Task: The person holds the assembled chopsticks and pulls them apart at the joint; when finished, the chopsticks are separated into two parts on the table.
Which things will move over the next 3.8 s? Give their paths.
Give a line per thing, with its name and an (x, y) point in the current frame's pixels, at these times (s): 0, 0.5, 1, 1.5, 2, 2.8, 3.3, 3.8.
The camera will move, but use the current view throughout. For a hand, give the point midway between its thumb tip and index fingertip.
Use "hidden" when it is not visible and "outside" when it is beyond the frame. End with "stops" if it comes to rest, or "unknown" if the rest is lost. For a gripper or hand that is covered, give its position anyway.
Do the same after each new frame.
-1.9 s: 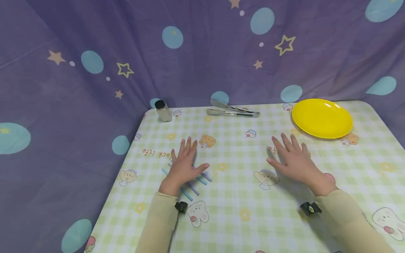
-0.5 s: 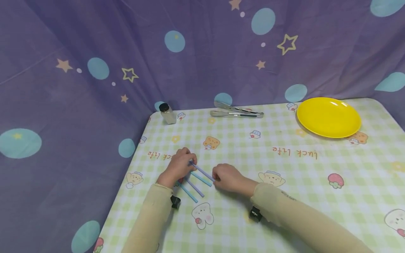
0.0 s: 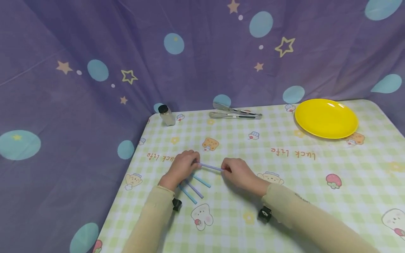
purple chopstick thick half: (217, 169) (238, 164) (250, 164) (259, 166) (262, 164) (265, 161) (273, 158) (268, 165)
purple chopstick thin half: (202, 165) (220, 165) (233, 166) (241, 168) (243, 166) (242, 162) (240, 148) (246, 141)
left hand: (195, 165) (212, 166) (229, 168) (243, 169) (246, 167) (242, 164) (237, 148) (240, 142)
right hand: (218, 171) (238, 165) (247, 165) (246, 168) (250, 166) (252, 162) (262, 159) (261, 167)

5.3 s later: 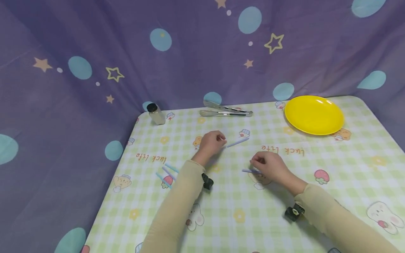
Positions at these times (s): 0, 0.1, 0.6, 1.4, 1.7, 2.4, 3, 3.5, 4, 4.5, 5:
blue chopstick thick half: (185, 178) (185, 178) (185, 178) (191, 181) (191, 182) (204, 176) (225, 169) (243, 165) (251, 165) stops
blue chopstick thin half: (172, 167) (172, 167) (172, 167) (175, 172) (177, 172) (187, 173) (206, 169) (224, 166) (233, 166) stops
left hand: (221, 140) (216, 141) (195, 155) (174, 173) (176, 173) (181, 169) (201, 167) (219, 168) (232, 168) (240, 168) (239, 167)
right hand: (246, 164) (243, 163) (218, 172) (195, 187) (196, 187) (206, 176) (229, 168) (247, 164) (251, 166) (243, 169) (243, 168)

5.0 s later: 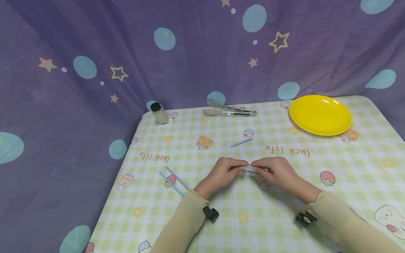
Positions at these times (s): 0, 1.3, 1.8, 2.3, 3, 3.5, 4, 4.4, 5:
blue chopstick thick half: (259, 167) (260, 166) (263, 163) (264, 160) (259, 162) (255, 169) stops
blue chopstick thin half: (241, 167) (241, 166) (240, 162) (235, 155) (240, 143) (243, 144) stops
left hand: (243, 167) (243, 165) (239, 161) (232, 154) (229, 146) (236, 146) (237, 144) stops
right hand: (247, 168) (249, 166) (252, 163) (256, 161) (255, 163) (250, 167) stops

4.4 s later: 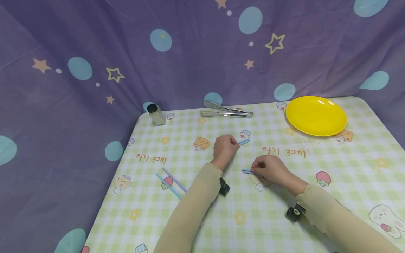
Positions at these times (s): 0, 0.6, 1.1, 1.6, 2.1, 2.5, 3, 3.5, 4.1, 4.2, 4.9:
blue chopstick thick half: (252, 170) (251, 172) (245, 175) stops
purple chopstick thick half: (182, 186) (182, 186) (182, 186) (182, 186) (182, 186) (176, 197) (178, 194) (185, 193) (203, 181) (208, 178) (240, 171)
purple chopstick thin half: (168, 174) (168, 174) (168, 174) (168, 174) (168, 174) (164, 181) (167, 182) (172, 182) (187, 179) (191, 177) (222, 172)
left hand: (233, 146) (231, 144) (218, 147) (199, 157) (180, 169) (169, 177) (171, 179) (174, 178) (189, 173) (194, 173) (223, 171)
right hand: (248, 170) (248, 170) (241, 165) (223, 171) (203, 183) (192, 191) (189, 197) (196, 190) (215, 174) (219, 172) (241, 169)

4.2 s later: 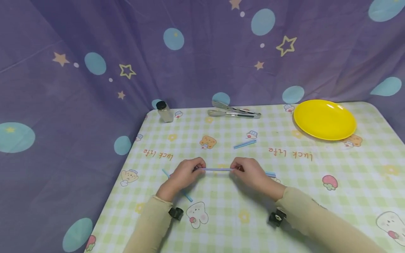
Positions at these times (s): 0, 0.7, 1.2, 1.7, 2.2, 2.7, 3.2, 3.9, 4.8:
purple chopstick thick half: (226, 169) (254, 165) (262, 164) (262, 162) (261, 162) (260, 161) (261, 159) (267, 156) (265, 160)
purple chopstick thin half: (208, 169) (235, 166) (243, 165) (243, 164) (242, 164) (241, 163) (242, 162) (240, 158) (245, 146)
left hand: (201, 170) (230, 169) (242, 168) (244, 166) (243, 166) (243, 166) (242, 163) (239, 159) (237, 148)
right hand: (226, 171) (248, 168) (247, 168) (249, 167) (248, 166) (248, 167) (247, 164) (254, 162) (258, 164)

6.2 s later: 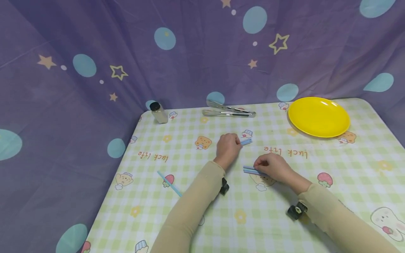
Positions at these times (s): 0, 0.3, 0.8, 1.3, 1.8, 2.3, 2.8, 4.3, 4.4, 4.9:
blue two-piece chopstick: (173, 187) (173, 187) (173, 187) (173, 187) (173, 187) (167, 190) (171, 188) (205, 175) (209, 173) (223, 173)
left hand: (236, 145) (236, 145) (226, 144) (202, 152) (179, 165) (165, 180) (166, 183) (197, 175) (200, 174) (217, 172)
right hand: (250, 167) (250, 167) (250, 167) (240, 165) (219, 171) (202, 185) (194, 193) (223, 169) (226, 167) (233, 171)

